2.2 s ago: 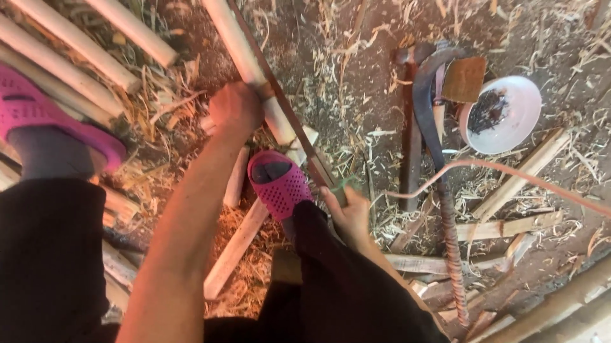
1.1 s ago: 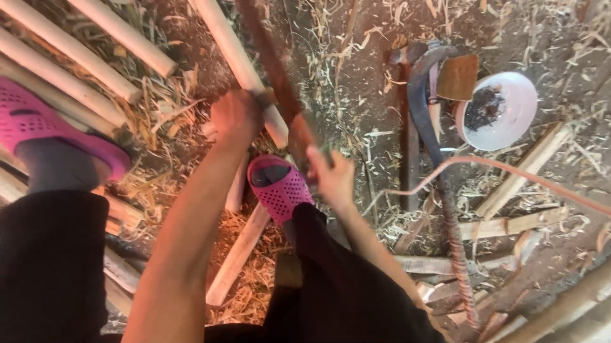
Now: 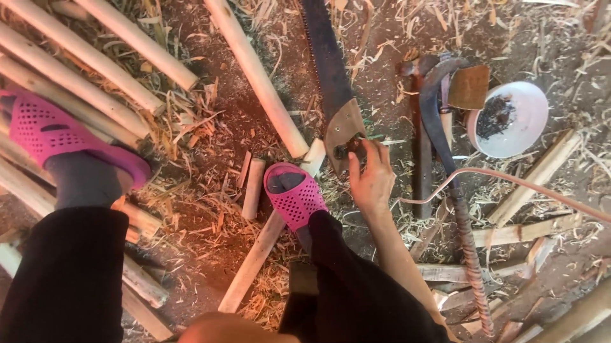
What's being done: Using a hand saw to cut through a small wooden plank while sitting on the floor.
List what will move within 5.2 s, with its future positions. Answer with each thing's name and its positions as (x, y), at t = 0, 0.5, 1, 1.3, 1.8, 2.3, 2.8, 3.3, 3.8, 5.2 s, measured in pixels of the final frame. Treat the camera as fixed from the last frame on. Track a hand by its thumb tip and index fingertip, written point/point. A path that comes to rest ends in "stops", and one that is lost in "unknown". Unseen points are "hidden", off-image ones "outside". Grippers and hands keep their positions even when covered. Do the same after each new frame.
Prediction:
short wooden stick with bark: hidden hidden (228, 280) (294, 157) (296, 148) (248, 150) (261, 133) (233, 146) (257, 146) (226, 144)
left hand: (54, 147)/(78, 143) (74, 148)/(89, 139) (137, 168)/(152, 155) (308, 168)/(305, 144) (309, 150)/(305, 142) (223, 129)/(254, 128) (261, 134)/(270, 124) (208, 129)/(238, 124) (246, 135)/(264, 124) (199, 131)/(228, 123)
right hand: (352, 156)/(364, 140) (336, 159)/(343, 146) (321, 162)/(321, 149) (326, 149)/(314, 139) (309, 148)/(309, 140) (329, 157)/(324, 160) (264, 128)/(268, 122) (275, 187)/(275, 187) (260, 132)/(260, 126) (300, 136)/(293, 140)

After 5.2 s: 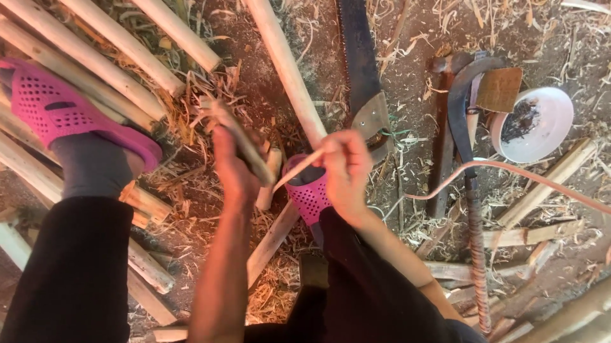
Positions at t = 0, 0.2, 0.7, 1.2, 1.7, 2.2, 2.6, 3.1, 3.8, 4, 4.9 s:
short wooden stick with bark: (243, 143) (240, 142) (275, 133) (275, 138) (268, 144) (247, 152) (271, 151) (273, 149) (232, 137) (233, 145) (281, 110)
left hand: (215, 127)/(245, 119) (214, 128)/(240, 120) (277, 139)/(271, 117) (277, 144)/(269, 122) (246, 132)/(253, 116) (215, 130)/(250, 123) (255, 134)/(280, 127) (263, 142)/(283, 136) (189, 111)/(231, 109) (209, 106)/(244, 122) (287, 123)/(282, 106)
right hand: (327, 141)/(318, 146) (299, 131)/(300, 129) (287, 127)/(286, 124) (287, 130)/(285, 128) (295, 136)/(289, 132) (291, 123)/(281, 118) (277, 135)/(278, 127) (287, 137)/(283, 135) (328, 180)/(314, 184) (281, 169)/(270, 149) (367, 145)/(389, 137)

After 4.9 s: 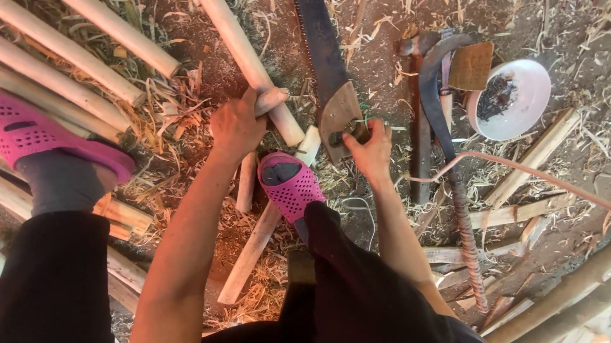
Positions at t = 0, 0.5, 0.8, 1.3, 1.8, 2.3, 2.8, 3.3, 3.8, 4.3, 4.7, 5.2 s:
hand saw with wooden handle: (328, 69) (326, 74) (313, 82) (281, 97) (282, 99) (286, 100) (285, 103) (288, 108) (285, 108) stops
short wooden stick with bark: (252, 109) (247, 108) (248, 105) (248, 102) (244, 104) (244, 101) (245, 100) (243, 103) stops
left hand: (260, 122)/(253, 105) (254, 115)/(245, 109) (268, 107)/(247, 104) (248, 100)/(248, 105) (245, 101)/(247, 105) (248, 102)/(245, 104) (252, 101)/(244, 102) (256, 104)/(241, 100) (247, 92)/(240, 90) (250, 100)/(244, 103) (241, 99)/(240, 99) (243, 97)/(236, 102)
right hand: (344, 138)/(365, 128) (351, 136)/(353, 131) (328, 144)/(334, 131) (325, 182)/(334, 157) (322, 185)/(329, 163) (319, 173)/(322, 155) (325, 182)/(328, 163) (325, 183)/(329, 162) (320, 186)/(326, 170) (321, 192)/(330, 175) (323, 194)/(331, 176) (319, 199)/(329, 179)

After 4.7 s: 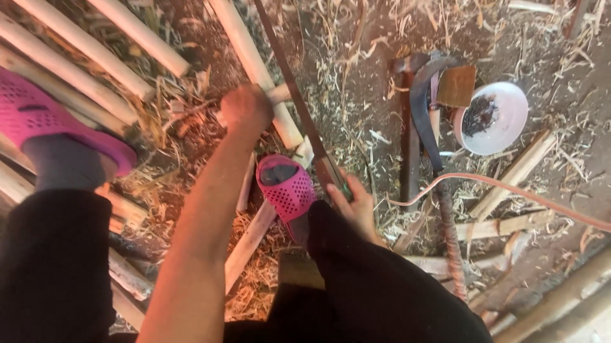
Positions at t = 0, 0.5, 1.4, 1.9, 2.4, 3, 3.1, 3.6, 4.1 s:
hand saw with wooden handle: (298, 103) (296, 105) (412, 135) (549, 183) (521, 216) outside outside (299, 47) (322, 63)
short wooden stick with bark: (254, 105) (250, 106) (239, 111) hidden hidden (99, 273) (122, 264) (203, 160) (259, 69)
left hand: (254, 101)/(253, 102) (255, 100)/(248, 104) (262, 113)/(227, 124) unknown
right hand: (327, 190)/(335, 175) (323, 195)/(333, 177) (408, 226)/(416, 204) (522, 224)/(539, 195) (562, 191)/(544, 211) outside outside (338, 161)/(352, 136) (334, 142)/(345, 129)

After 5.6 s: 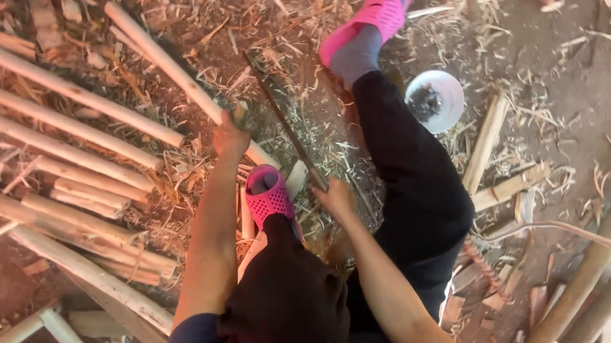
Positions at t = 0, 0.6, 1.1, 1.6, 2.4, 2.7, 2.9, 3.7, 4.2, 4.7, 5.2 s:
hand saw with wooden handle: (288, 129) (287, 119) (286, 116) (277, 131) (271, 142) (272, 144) (270, 140) (271, 144) (269, 140) (266, 144) (257, 129)
short wooden stick with bark: (237, 119) (245, 147) (255, 154) (260, 151) (258, 144) (258, 147) hidden hidden hidden hidden hidden
left hand: (248, 130)/(231, 116) (260, 148)/(252, 139) (269, 161)/(260, 152) (266, 156)/(263, 147) (262, 141)/(261, 138) (260, 144)/(259, 137) (259, 146)/(258, 140) (256, 148)/(254, 143) (253, 145)/(255, 142) (265, 160)/(252, 148) (253, 155)/(252, 145)
right hand: (313, 190)/(327, 183) (306, 183)/(321, 185) (301, 183)/(310, 180) (302, 193)/(306, 184) (311, 200)/(313, 187) (313, 210)/(313, 191) (315, 212)/(315, 191) (313, 213)/(313, 190) (305, 204)/(306, 181) (303, 216)/(304, 191) (292, 195)/(293, 171)

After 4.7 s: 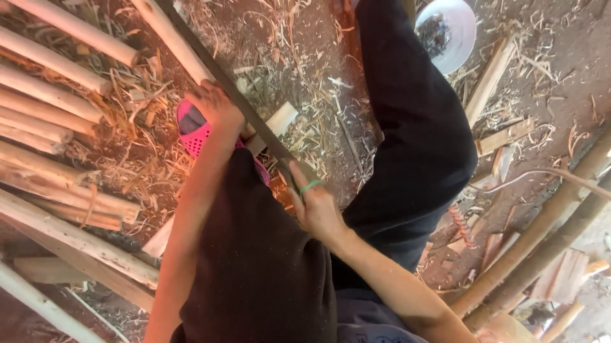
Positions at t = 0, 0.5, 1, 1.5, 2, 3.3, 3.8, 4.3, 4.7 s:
hand saw with wooden handle: (239, 100) (226, 80) (230, 97) (238, 120) (254, 97) (244, 106) (232, 84) (242, 91) (241, 77)
short wooden stick with bark: hidden hidden hidden (212, 97) (220, 94) (216, 81) (220, 81) (225, 81) (226, 86)
left hand: (237, 115)/(220, 99) (222, 107)/(220, 93) (223, 104)/(220, 97) (215, 103)/(215, 98) (220, 100)/(217, 86) (217, 80)/(216, 78) (219, 81)/(217, 74) (223, 83)/(220, 79) (223, 83)/(223, 79)
right hand: (289, 191)/(290, 161) (275, 167)/(276, 137) (286, 185)/(285, 157) (295, 206)/(293, 160) (307, 173)/(314, 164) (283, 168)/(288, 171) (265, 149)/(278, 160) (271, 152)/(284, 167) (271, 145)/(282, 163)

